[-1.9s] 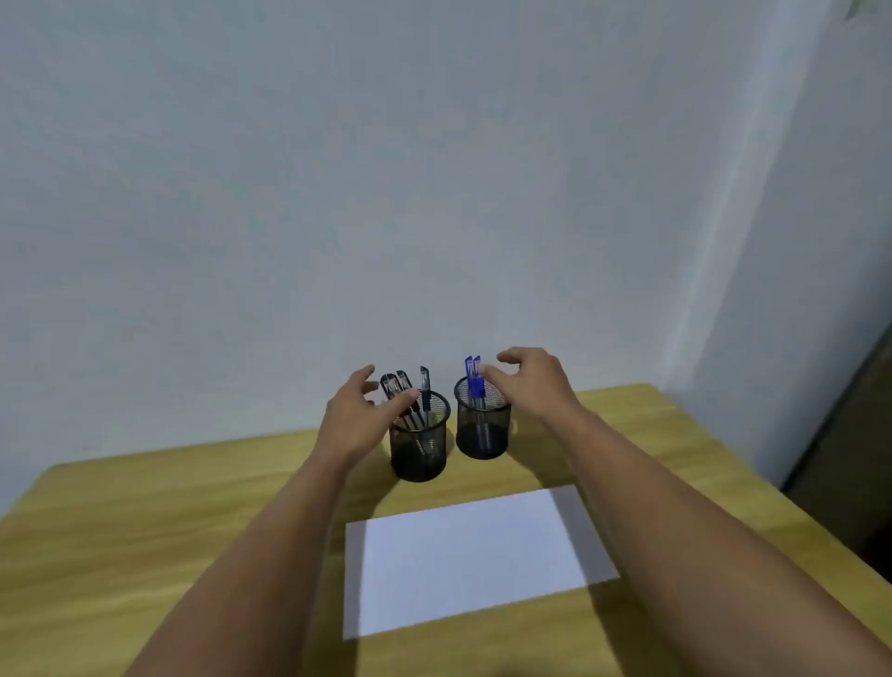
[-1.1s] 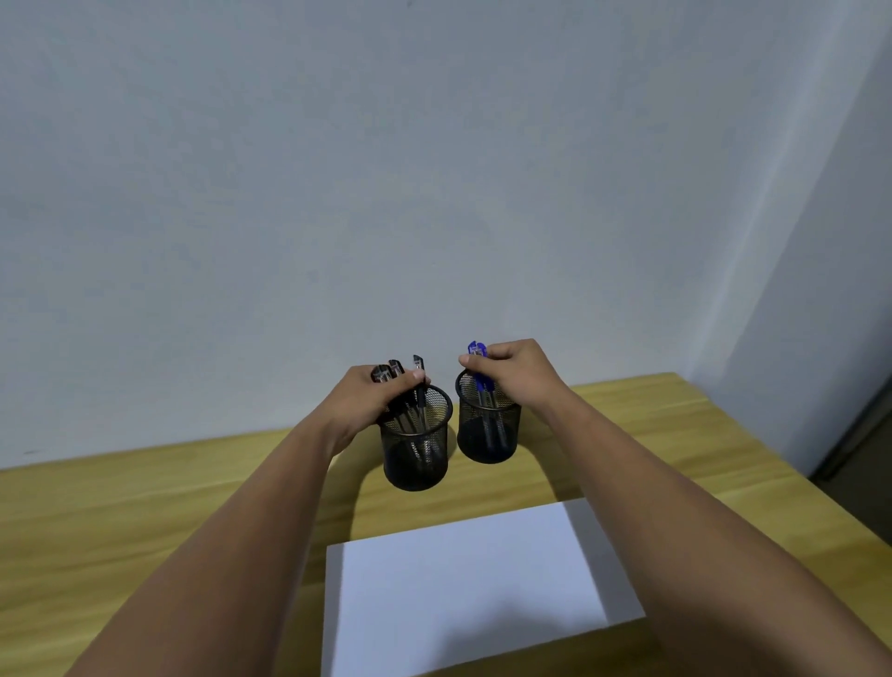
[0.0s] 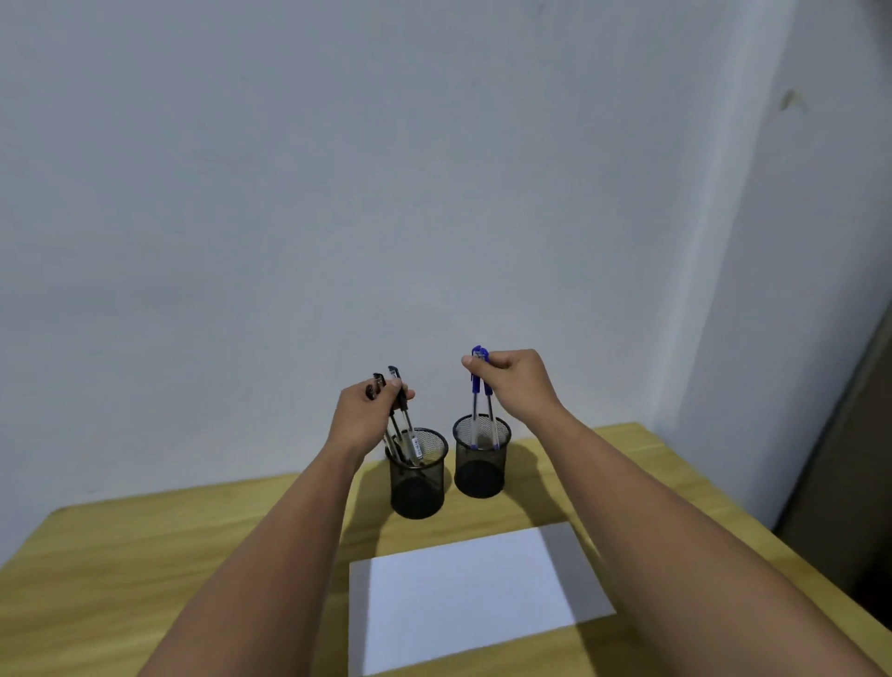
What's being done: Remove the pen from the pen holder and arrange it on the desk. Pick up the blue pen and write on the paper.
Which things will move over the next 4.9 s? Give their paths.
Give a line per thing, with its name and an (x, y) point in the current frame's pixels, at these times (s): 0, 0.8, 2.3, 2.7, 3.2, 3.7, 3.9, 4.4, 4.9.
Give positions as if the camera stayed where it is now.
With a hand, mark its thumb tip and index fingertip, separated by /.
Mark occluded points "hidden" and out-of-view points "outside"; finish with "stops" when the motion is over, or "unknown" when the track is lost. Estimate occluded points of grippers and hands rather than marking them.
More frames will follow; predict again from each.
bunch of black pens: (400, 422) (408, 445) (245, 487) (137, 622) (101, 664) (120, 667) stops
blue pen: (489, 396) (487, 420) (365, 460) (262, 581) (234, 603) (232, 608) (244, 614) (289, 557) (413, 511)
blue pen: (475, 396) (470, 421) (339, 467) (230, 593) (210, 616) stops
black pen: (407, 415) (412, 439) (277, 449) (198, 587) (198, 596) stops
left hand: (394, 379)/(407, 393) (405, 411)/(411, 423) (271, 409)/(284, 428) (198, 529)/(196, 555) (176, 572)/(158, 557) (153, 580)/(140, 568) (152, 583)/(141, 568) (249, 558)/(259, 539) (390, 546)/(381, 574)
right hand: (465, 357)/(469, 374) (465, 377)/(471, 399) (337, 410)/(345, 429) (225, 537)/(252, 555) (227, 552)/(248, 535) (240, 562)/(247, 561) (243, 572)/(246, 566) (274, 546)/(272, 546) (410, 486)/(396, 512)

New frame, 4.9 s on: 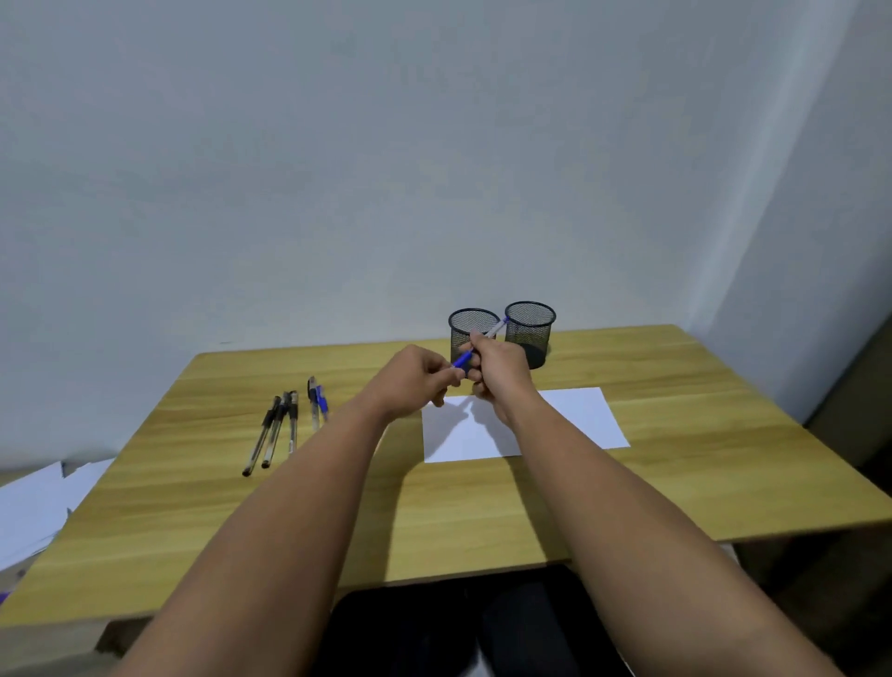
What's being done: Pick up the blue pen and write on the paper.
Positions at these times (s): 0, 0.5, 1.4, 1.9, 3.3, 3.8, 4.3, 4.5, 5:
blue pen: (478, 348) (525, 366) (507, 365) (482, 384) (476, 391) (478, 389) (479, 387) (483, 387) (494, 374)
left hand: (459, 373)/(451, 392) (399, 399)/(396, 398) (456, 441)/(446, 426) (452, 445)/(438, 406) (450, 441)/(438, 407) (451, 443)/(438, 408) (450, 443)/(438, 408) (451, 443)/(439, 407) (453, 448)/(435, 416)
right hand: (473, 339)/(462, 355) (516, 361)/(505, 357) (496, 349)/(482, 350) (466, 376)/(456, 379) (453, 392)/(466, 411) (458, 390)/(468, 407) (461, 389)/(472, 405) (467, 385)/(480, 401) (459, 358)/(474, 382)

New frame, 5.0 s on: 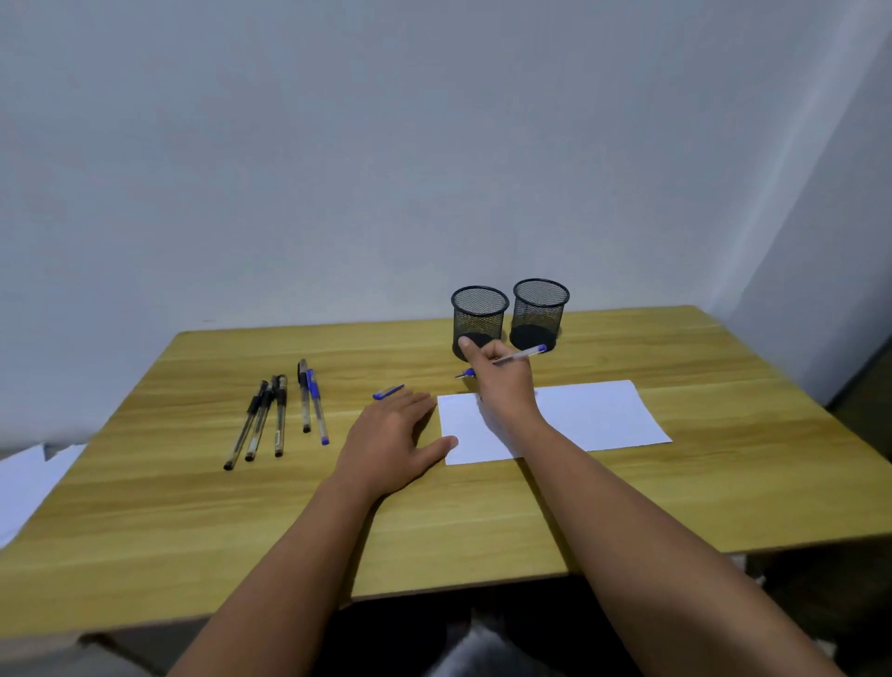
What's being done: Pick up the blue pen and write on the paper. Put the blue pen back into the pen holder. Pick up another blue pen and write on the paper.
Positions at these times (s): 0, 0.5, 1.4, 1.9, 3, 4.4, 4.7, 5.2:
blue pen: (502, 360) (489, 343) (474, 366) (480, 373) (535, 299) stops
blue pen: (316, 406) (316, 406) (316, 406) (316, 406) (316, 406) (330, 384) (393, 330) (523, 318)
blue pen cap: (387, 391) (388, 392) (420, 361) (442, 363) hidden hidden hidden hidden
left hand: (455, 441)/(436, 404) (371, 391)/(368, 389) (407, 360)/(416, 361) (430, 360)/(444, 361) (565, 313)/(522, 300) (300, 373)/(299, 346) (359, 351)/(362, 351) (491, 337)/(483, 366)
right hand: (463, 341)/(479, 369) (482, 325)/(479, 343) (477, 371)/(476, 369) (479, 383)/(483, 380) (556, 278)/(559, 268) (334, 385)/(354, 391) (405, 321)/(406, 327) (515, 312)/(506, 320)

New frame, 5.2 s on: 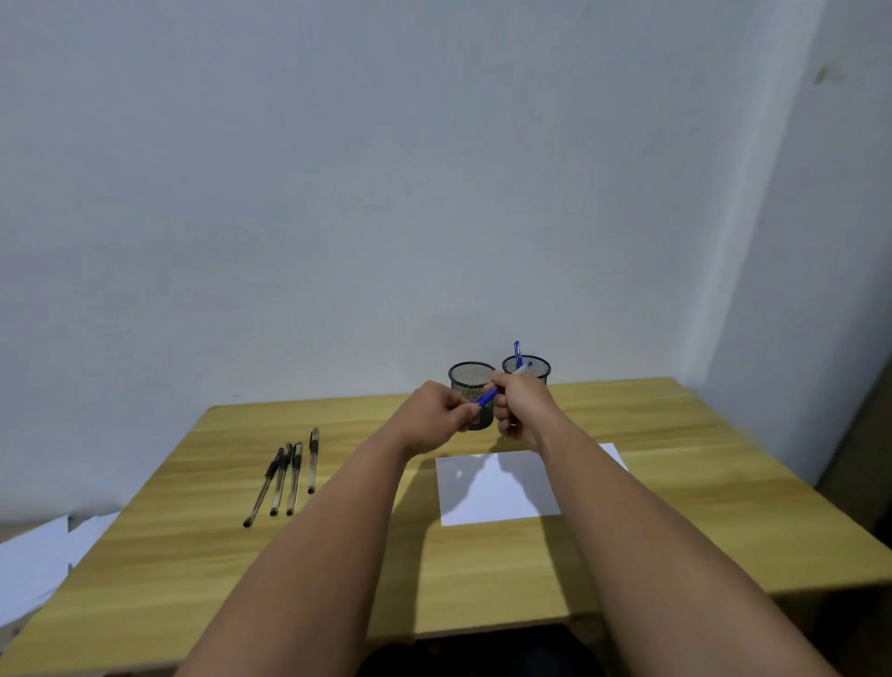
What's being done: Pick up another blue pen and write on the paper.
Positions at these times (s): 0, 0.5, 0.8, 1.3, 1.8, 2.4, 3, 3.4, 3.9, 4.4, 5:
blue pen: (499, 388) (493, 400) (560, 401) (509, 440) (499, 465) (509, 422) (496, 440) stops
blue pen cap: hidden hidden (436, 454) (398, 457) hidden hidden (402, 454) stops
left hand: (475, 405)/(469, 430) (472, 412)/(471, 436) (435, 458)/(431, 476) (388, 457)/(388, 459) (444, 491)/(435, 461) stops
right hand: (497, 384)/(489, 391) (492, 399)/(482, 401) (550, 398)/(546, 399) (496, 428)/(491, 427) (485, 466)/(489, 445) (485, 399)/(478, 426) (463, 438)/(475, 459) (455, 443)/(468, 462) (458, 441)/(470, 461) (468, 443)/(476, 464) (471, 442)/(481, 462)

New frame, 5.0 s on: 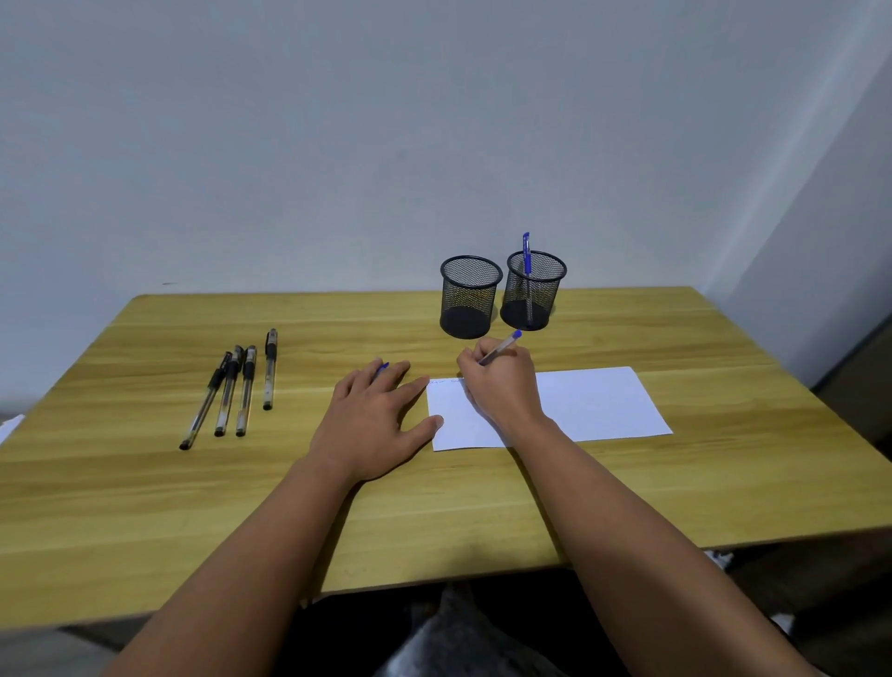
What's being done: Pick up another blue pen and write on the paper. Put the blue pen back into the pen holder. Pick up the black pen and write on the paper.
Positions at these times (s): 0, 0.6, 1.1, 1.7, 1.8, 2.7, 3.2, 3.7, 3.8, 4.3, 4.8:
blue pen: (492, 355) (493, 352) (513, 338) (483, 341) (472, 349) (421, 364) (493, 277) (540, 254) (540, 266) (533, 273) (533, 273)
black pen: (269, 368) (269, 368) (269, 368) (269, 368) (269, 368) (269, 368) (269, 368) (269, 368) (269, 368) (269, 368) (298, 351)
left hand: (435, 417)/(426, 376) (435, 417)/(426, 376) (435, 414)/(426, 372) (377, 378)/(375, 375) (378, 371)/(379, 368) (372, 367)/(388, 361) (452, 251)/(452, 222) (547, 302)/(504, 271) (548, 299)/(507, 282) (541, 276)/(506, 267) (300, 333)/(295, 319)
right hand: (466, 354)/(477, 378) (473, 354)/(481, 375) (469, 336)/(477, 354) (469, 325)/(465, 341) (460, 342)/(455, 350) (418, 363)/(417, 369) (496, 285)/(496, 291) (536, 260)/(542, 264) (535, 271)/(539, 275) (552, 245)/(560, 233) (383, 327)/(383, 329)

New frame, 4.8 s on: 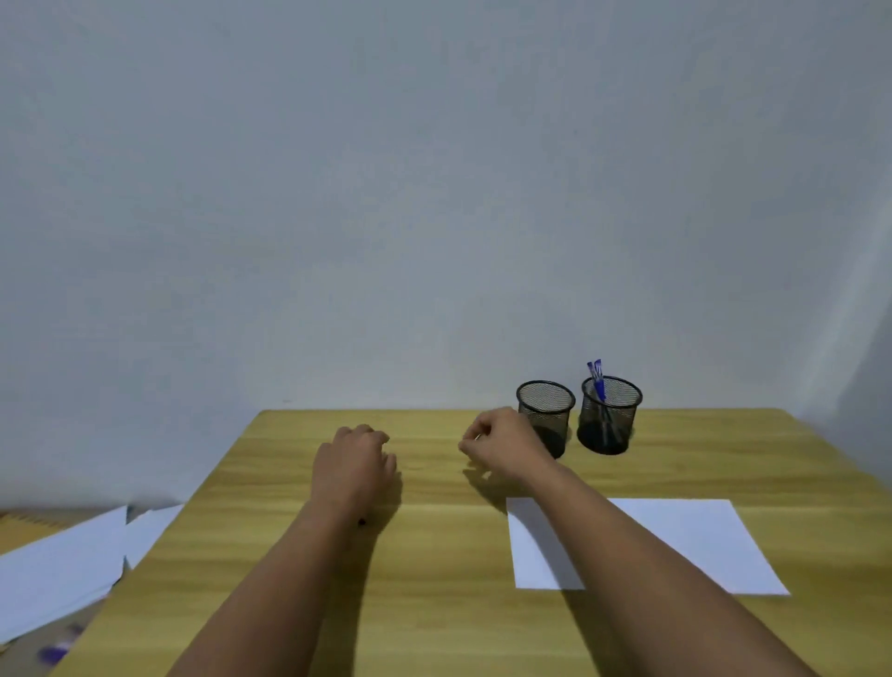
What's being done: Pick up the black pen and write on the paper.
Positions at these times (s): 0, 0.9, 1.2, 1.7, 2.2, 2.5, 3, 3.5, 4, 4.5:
black pen: (392, 471) (443, 443) (550, 424) (701, 407) (616, 470) (606, 483) stops
black pen cap: hidden hidden hidden (494, 473) (472, 476) (459, 478) stops
left hand: (392, 452)/(388, 439) (400, 456)/(400, 426) (498, 444)/(497, 442) (495, 471)/(489, 489) (517, 512)/(512, 479) (524, 543)/(515, 492) stops
right hand: (464, 449)/(465, 452) (468, 443)/(471, 450) (548, 408)/(546, 420) (681, 393)/(662, 408) (587, 460)/(577, 472) (578, 474)/(569, 486) (561, 470)/(577, 500) (557, 478)/(571, 503) (560, 478)/(573, 504) (569, 478)/(582, 504)

